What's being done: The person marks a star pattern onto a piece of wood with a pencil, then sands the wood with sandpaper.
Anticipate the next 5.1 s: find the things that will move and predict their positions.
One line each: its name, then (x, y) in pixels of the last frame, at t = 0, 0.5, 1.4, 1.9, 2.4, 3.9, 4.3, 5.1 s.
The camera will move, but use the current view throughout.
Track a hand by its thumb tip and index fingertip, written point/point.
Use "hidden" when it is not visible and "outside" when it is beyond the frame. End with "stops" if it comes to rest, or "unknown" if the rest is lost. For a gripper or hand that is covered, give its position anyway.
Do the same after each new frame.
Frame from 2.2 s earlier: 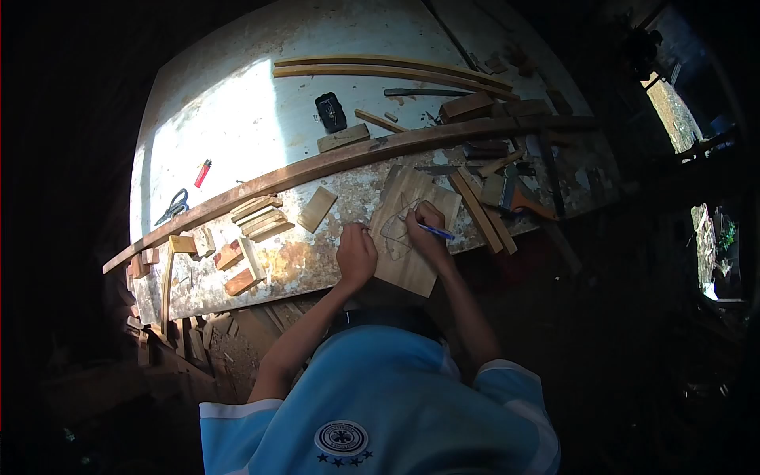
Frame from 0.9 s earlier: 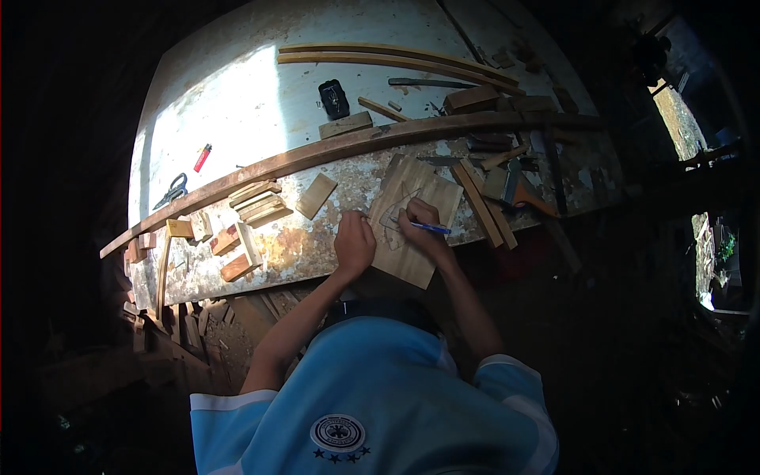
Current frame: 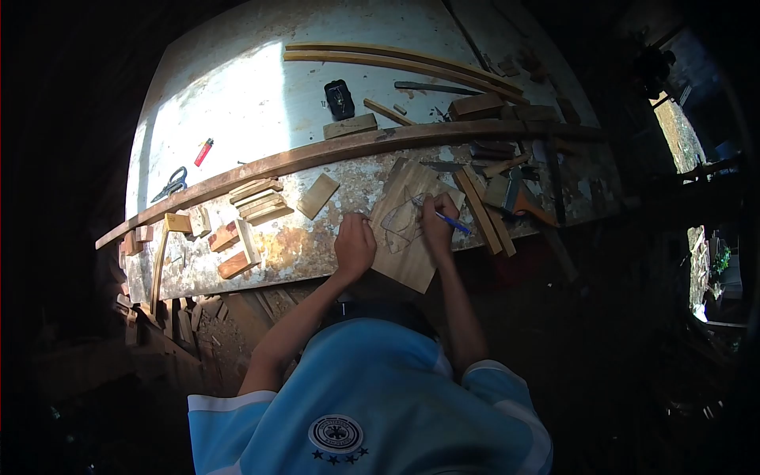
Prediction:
blue pen: (450, 221) (446, 192) (445, 194) (445, 195) (442, 192) (453, 203) (453, 203) (455, 219)
right hand: (426, 197)/(430, 213) (419, 178)/(430, 190) (418, 188)/(431, 195) (418, 188)/(432, 195) (418, 190)/(429, 195) (429, 197)/(437, 201) (430, 199)/(439, 204) (433, 208)/(441, 214)

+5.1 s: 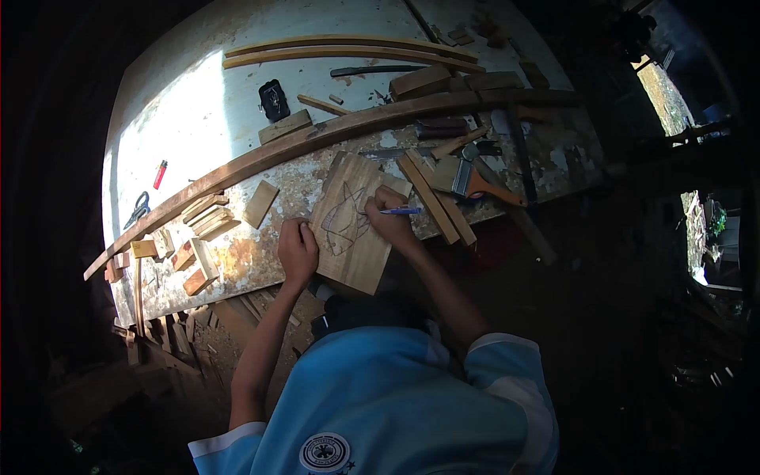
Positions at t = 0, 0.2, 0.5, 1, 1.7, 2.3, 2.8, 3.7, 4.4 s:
blue pen: (398, 211) (398, 211) (398, 211) (399, 212) (401, 210) (396, 226) (401, 223) (398, 232) (400, 244)
right hand: (372, 202)/(381, 208) (370, 204)/(379, 208) (371, 202)/(380, 208) (371, 201)/(382, 208) (369, 200)/(383, 208) (369, 210)/(382, 218) (371, 212)/(384, 221) (368, 217)/(381, 226) (367, 228)/(381, 237)

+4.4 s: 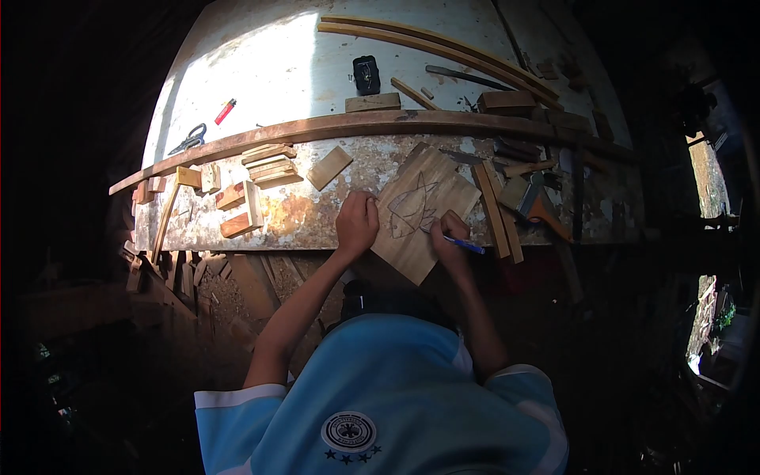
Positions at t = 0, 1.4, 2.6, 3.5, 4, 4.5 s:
blue pen: (461, 243) (457, 238) (456, 236) (458, 235) (469, 226) (471, 224)
left hand: (370, 200)/(371, 200) (420, 184)/(436, 167) (422, 181)/(436, 168) unknown
right hand: (435, 220)/(445, 232) (442, 208)/(446, 218) (440, 210)/(445, 219) (444, 208)/(448, 218) (451, 202)/(457, 214) (451, 202)/(458, 212)

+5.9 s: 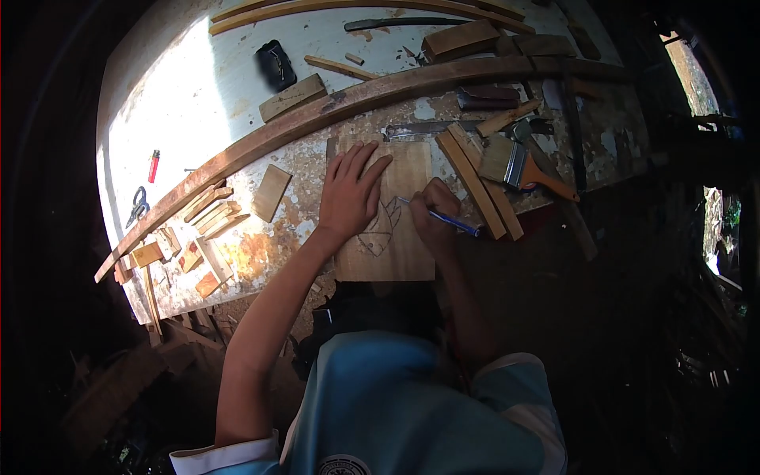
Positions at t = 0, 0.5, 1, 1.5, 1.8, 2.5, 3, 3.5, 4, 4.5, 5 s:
blue pen: (449, 221) (448, 221) (443, 223) (441, 231) (438, 231) (431, 238) (431, 237) (433, 235) (443, 229) stops
right hand: (419, 195)/(430, 208) (417, 195)/(427, 208) (414, 199)/(422, 208) (413, 202)/(425, 214) (411, 203)/(422, 215) (406, 209)/(416, 220) (403, 217)/(411, 223) (403, 214)/(411, 221) (415, 197)/(426, 214) (414, 206)/(418, 215) (415, 203)/(420, 212)

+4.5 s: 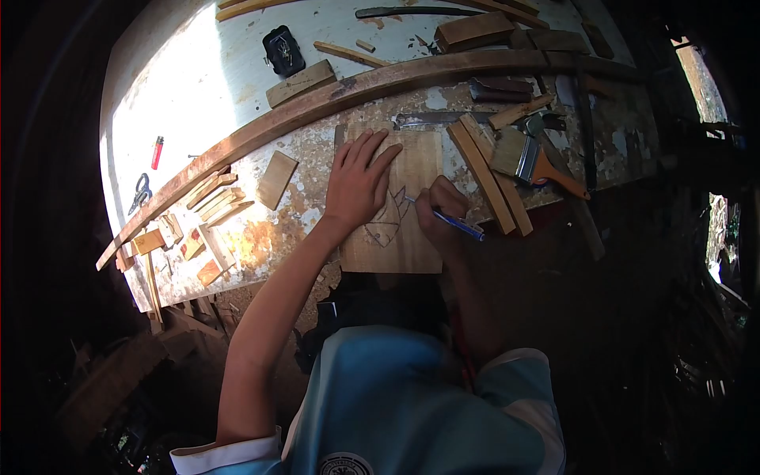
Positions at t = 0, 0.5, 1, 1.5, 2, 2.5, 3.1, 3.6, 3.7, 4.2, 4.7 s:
blue pen: (454, 222) (455, 221) (455, 222) (449, 227) (461, 226) (453, 242) (447, 241) (445, 241) (446, 241) (445, 240) (453, 239)
right hand: (423, 197)/(428, 206) (425, 194)/(430, 203) (425, 197)/(432, 207) (420, 200)/(430, 212) (427, 190)/(435, 202) (432, 202)/(439, 225) stops

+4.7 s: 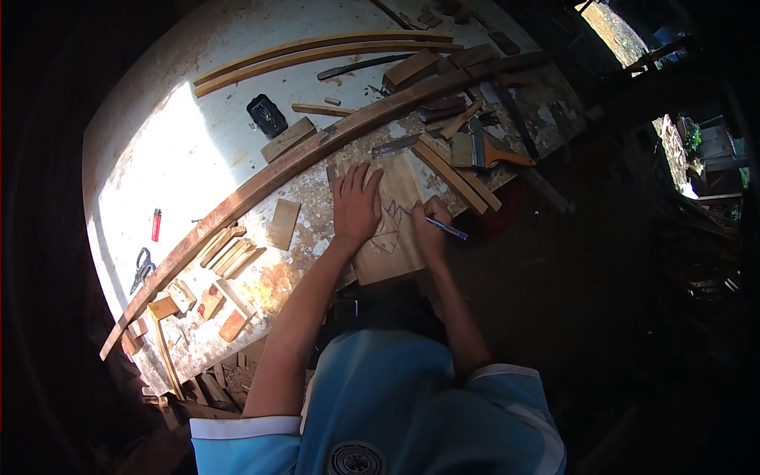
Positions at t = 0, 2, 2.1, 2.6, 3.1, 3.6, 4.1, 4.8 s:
blue pen: (443, 227) (446, 208) (448, 210) (446, 211) (446, 211) (445, 211) (446, 212) (445, 220)

